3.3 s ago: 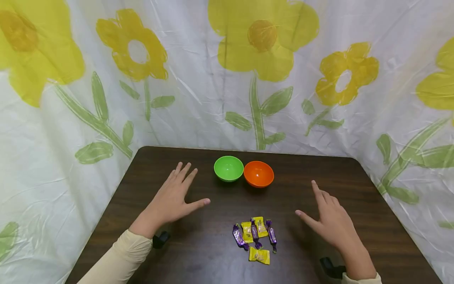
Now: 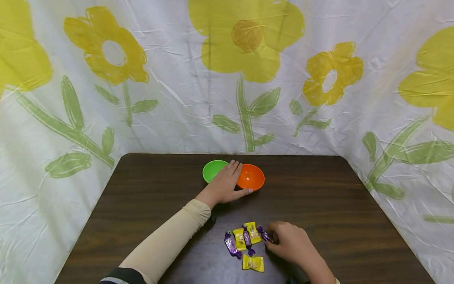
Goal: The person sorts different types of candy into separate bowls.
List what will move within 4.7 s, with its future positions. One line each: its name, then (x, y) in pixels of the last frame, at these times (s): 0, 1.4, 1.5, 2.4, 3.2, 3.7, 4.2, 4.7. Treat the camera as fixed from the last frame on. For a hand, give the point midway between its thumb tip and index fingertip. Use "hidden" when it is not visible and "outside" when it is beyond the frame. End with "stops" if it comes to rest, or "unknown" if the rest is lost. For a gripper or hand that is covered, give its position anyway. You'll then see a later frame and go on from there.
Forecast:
purple wrapped candy: (266, 236) (273, 197) (272, 194) (258, 173) (249, 183) stops
right hand: (264, 243) (272, 204) (271, 200) (255, 177) (256, 193) (252, 219) (245, 242) (246, 249)

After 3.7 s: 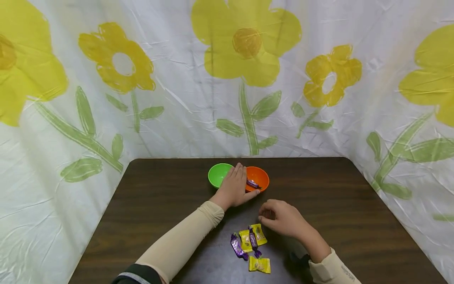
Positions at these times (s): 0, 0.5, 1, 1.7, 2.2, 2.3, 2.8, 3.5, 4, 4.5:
right hand: (256, 219) (250, 243) (252, 250) (252, 248) (251, 246) (250, 246) (251, 244) (256, 246) (258, 247) (260, 240)

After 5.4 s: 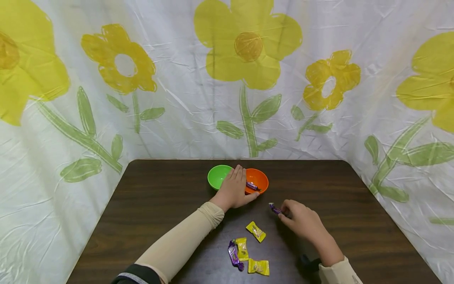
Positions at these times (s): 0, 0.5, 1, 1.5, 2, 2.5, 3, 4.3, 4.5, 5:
purple wrapped candy: (276, 210) (276, 197) (269, 188) (263, 184) (260, 183) (258, 182) (253, 185) stops
right hand: (278, 216) (277, 203) (270, 193) (264, 189) (261, 188) (259, 186) (258, 189) (244, 228) (241, 236) (232, 251)

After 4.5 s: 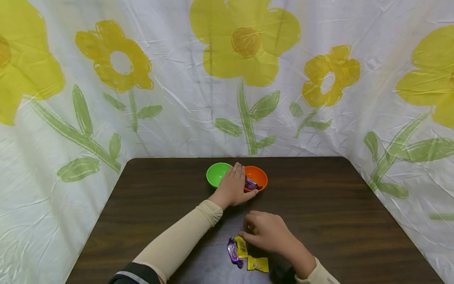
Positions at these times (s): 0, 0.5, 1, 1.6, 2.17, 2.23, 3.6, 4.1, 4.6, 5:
purple wrapped candy: (233, 252) (233, 252) (231, 250) (229, 251) (227, 255) (227, 256) (234, 240) (243, 234) (250, 227) (255, 221)
right hand: (240, 234) (231, 249) (228, 257) (229, 257) (230, 260) (230, 260) (234, 246) (243, 240) (250, 231) (255, 224)

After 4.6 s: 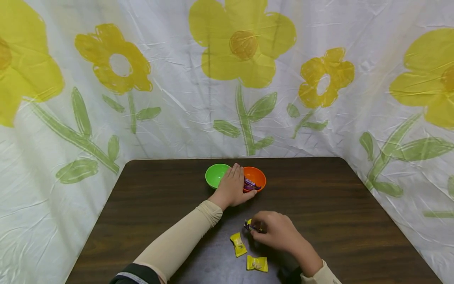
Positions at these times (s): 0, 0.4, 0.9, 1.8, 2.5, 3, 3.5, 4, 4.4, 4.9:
purple wrapped candy: (249, 227) (254, 221) (259, 214) (260, 187) (250, 181) stops
right hand: (249, 231) (254, 224) (258, 217) (258, 191) (252, 183) (255, 198) (255, 216) (253, 222) (252, 227) (250, 231)

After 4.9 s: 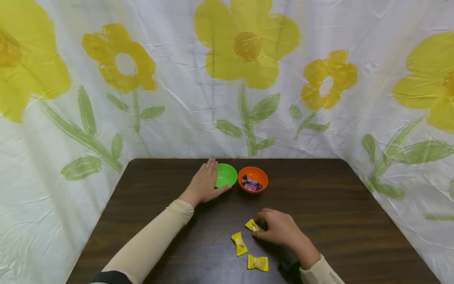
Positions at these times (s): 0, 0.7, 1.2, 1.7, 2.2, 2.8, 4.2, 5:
yellow wrapped candy: (254, 227) (253, 228) (252, 219) (248, 201) (240, 182) (229, 171) (221, 182) (221, 182)
right hand: (251, 230) (250, 232) (249, 222) (245, 205) (237, 185) (227, 174) (252, 267) (250, 259)

